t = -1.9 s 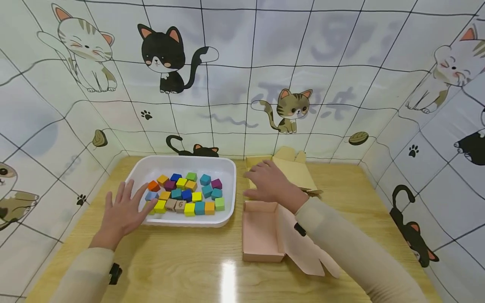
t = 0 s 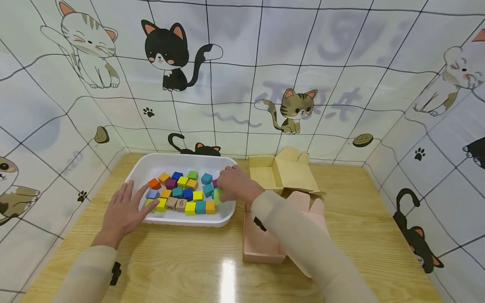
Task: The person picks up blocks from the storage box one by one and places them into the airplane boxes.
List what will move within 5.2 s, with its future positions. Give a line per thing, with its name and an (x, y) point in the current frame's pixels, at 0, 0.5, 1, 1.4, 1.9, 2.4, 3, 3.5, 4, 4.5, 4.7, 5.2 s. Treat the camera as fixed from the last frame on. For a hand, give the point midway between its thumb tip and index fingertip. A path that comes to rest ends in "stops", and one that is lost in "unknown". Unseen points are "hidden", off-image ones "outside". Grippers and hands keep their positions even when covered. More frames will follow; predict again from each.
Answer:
light green block: (217, 196) (232, 175) (254, 164) (256, 167) (252, 169) stops
teal block: (217, 194) (217, 194) (217, 194) (217, 194) (217, 194) (217, 194) (217, 194) (217, 194) (215, 194) (215, 194) (215, 192) (223, 176)
right hand: (226, 196) (238, 174) (262, 165) (266, 168) (258, 169) (258, 166) (238, 169) (222, 191) (222, 195) (221, 196) (221, 192) (229, 178)

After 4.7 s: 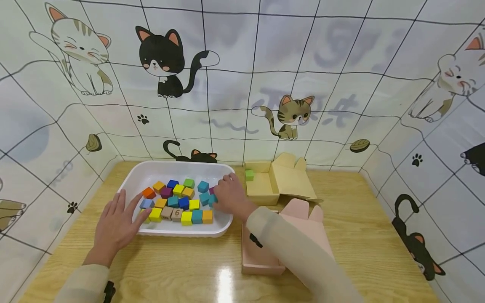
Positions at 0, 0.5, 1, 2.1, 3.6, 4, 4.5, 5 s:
teal block: (212, 200) (221, 184) (246, 166) (257, 175) stops
right hand: (219, 200) (226, 185) (252, 166) (265, 175) (222, 203) (213, 216) stops

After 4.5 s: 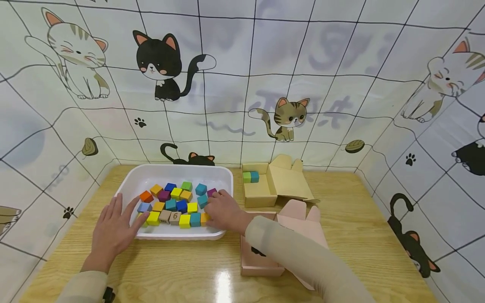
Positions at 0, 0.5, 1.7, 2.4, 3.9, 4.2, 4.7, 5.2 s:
orange block: (205, 220) (205, 218) (241, 179) (263, 174) stops
right hand: (209, 220) (210, 219) (246, 180) (271, 176) (265, 175) (253, 174) (229, 189) (217, 193)

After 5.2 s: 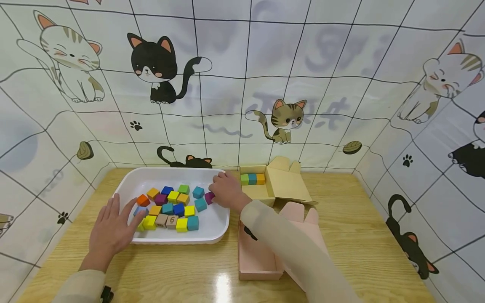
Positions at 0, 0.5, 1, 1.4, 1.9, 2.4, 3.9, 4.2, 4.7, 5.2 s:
purple block: (209, 198) (208, 198) (209, 197) (211, 189) (230, 171) (247, 168) (244, 185) stops
right hand: (215, 196) (213, 197) (214, 196) (217, 190) (234, 172) (252, 169) (250, 186) stops

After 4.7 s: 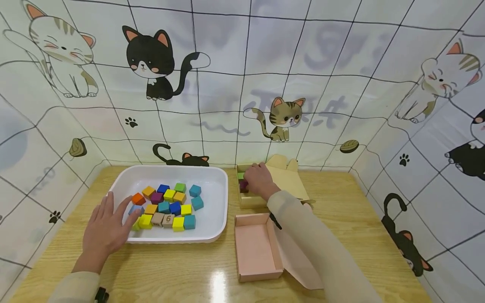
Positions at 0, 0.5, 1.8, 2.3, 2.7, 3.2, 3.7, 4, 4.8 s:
teal block: (197, 203) (197, 203) (197, 203) (196, 204) (197, 201) (203, 190) (222, 169) (239, 164) (251, 179)
right hand: (252, 187) (250, 184) (202, 202) (199, 203) (201, 201) (209, 191) (227, 171) (243, 166) (258, 181)

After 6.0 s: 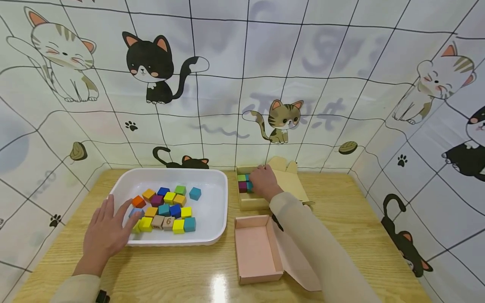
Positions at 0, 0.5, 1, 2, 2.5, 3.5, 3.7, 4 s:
teal block: (189, 224) (189, 224) (189, 224) (189, 224) (189, 224) (196, 217) (202, 210) (222, 190)
right hand: (256, 188) (257, 188) (250, 181) (204, 215) (196, 225) (201, 218) (208, 209) (228, 191)

